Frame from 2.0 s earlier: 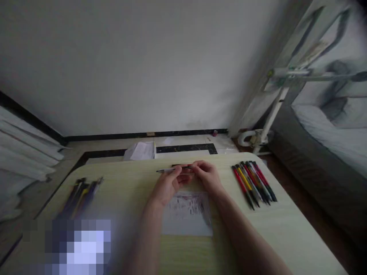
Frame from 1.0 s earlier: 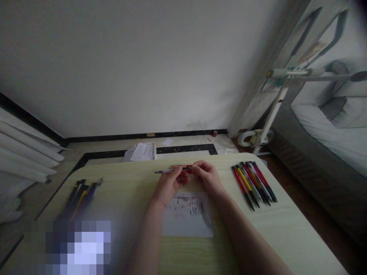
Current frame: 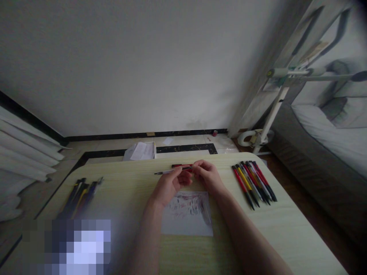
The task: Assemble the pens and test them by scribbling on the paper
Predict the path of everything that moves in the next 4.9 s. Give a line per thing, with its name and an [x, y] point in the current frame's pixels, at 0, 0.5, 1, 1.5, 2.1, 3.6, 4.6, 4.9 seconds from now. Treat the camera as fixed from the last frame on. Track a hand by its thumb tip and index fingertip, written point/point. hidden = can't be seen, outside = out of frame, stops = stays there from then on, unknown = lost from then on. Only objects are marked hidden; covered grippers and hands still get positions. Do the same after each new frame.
left hand: [181, 169]/[189, 168] [181, 168]/[189, 168] [180, 167]/[189, 168] [180, 168]/[189, 167] [180, 169]/[188, 168] [179, 168]/[187, 167] [177, 167]/[183, 166] [177, 166]/[181, 167]

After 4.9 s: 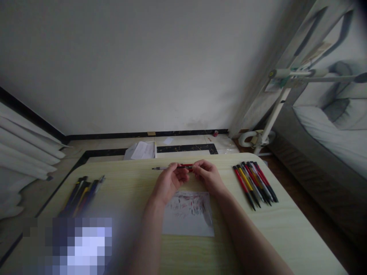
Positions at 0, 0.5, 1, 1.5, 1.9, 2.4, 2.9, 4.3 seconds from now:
white pen with black grip: [171, 168] [169, 167] [169, 165] [163, 165] [161, 167] [159, 166] stops
left hand: [178, 165]/[182, 166] [175, 164]/[177, 165] [169, 162]/[171, 165] [157, 161]/[163, 160] [158, 161]/[164, 160] [156, 162]/[159, 171] [155, 161]/[157, 175] [157, 161]/[158, 174]
right hand: [195, 167]/[195, 168] [196, 166]/[197, 168] [203, 164]/[204, 166] [206, 164]/[208, 166] [204, 165]/[206, 167] [196, 169]/[198, 170] [202, 202]/[201, 202] [201, 203]/[199, 203]

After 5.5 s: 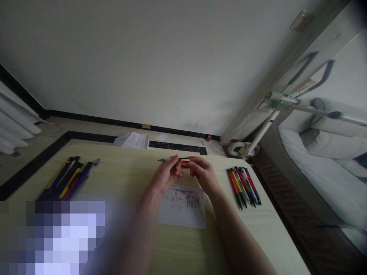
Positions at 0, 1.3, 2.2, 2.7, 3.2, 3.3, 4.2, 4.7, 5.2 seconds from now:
left hand: [179, 157]/[180, 163] [173, 153]/[186, 159] [165, 151]/[183, 157] stops

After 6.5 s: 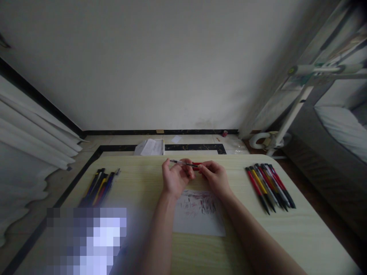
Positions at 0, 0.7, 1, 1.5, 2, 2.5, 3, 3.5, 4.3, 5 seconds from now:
left hand: [170, 159]/[190, 162] [170, 158]/[191, 164] [170, 158]/[191, 163] [170, 158]/[192, 164] [171, 158]/[191, 164] [172, 158]/[189, 163] [172, 158]/[189, 164] [173, 156]/[192, 164] [188, 161]/[196, 160] [185, 160]/[195, 161]
right hand: [200, 166]/[201, 168] [200, 166]/[199, 169] [199, 167]/[199, 169] [199, 167]/[199, 170] [199, 167]/[200, 169] [199, 168]/[200, 170] [200, 167]/[200, 170] [199, 168]/[199, 170] [207, 165]/[206, 162] [209, 165]/[207, 161]

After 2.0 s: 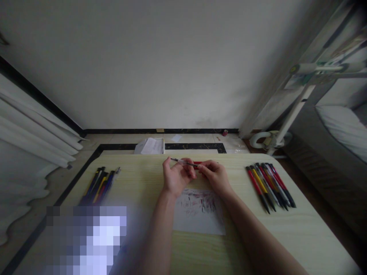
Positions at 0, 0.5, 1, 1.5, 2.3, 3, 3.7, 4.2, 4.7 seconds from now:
left hand: [171, 157]/[191, 163] [172, 157]/[189, 162] [172, 157]/[189, 163] [173, 155]/[193, 163] [189, 160]/[196, 159] [185, 159]/[195, 159] [176, 158]/[195, 156] stops
right hand: [200, 166]/[200, 168] [200, 166]/[200, 169] [200, 166]/[200, 169] [199, 167]/[200, 169] [207, 164]/[206, 161] stops

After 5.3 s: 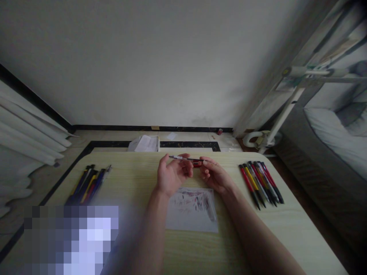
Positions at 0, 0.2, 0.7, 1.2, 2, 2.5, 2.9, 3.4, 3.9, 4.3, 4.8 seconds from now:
white pen with black grip: [186, 159] [187, 159] [185, 159] [183, 160] [178, 166] [179, 166] [179, 166] [178, 166] [179, 167] [179, 165] [182, 161]
left hand: [170, 154]/[188, 156] [170, 154]/[190, 156] [168, 153]/[185, 153] [167, 154]/[186, 156] [164, 154]/[182, 168] [165, 153]/[182, 168] [165, 154]/[181, 168] [165, 155]/[179, 167] [165, 155]/[179, 167] [165, 154]/[183, 168] [181, 157]/[190, 160]
right hand: [204, 164]/[202, 159] [206, 162]/[204, 158] [202, 164]/[200, 159] [202, 164]/[199, 160] [193, 180]/[192, 177] [193, 178]/[192, 176] [193, 178]/[193, 176] [193, 178]/[194, 176] [193, 177]/[194, 175] [193, 176]/[194, 175] [194, 173]/[194, 172]

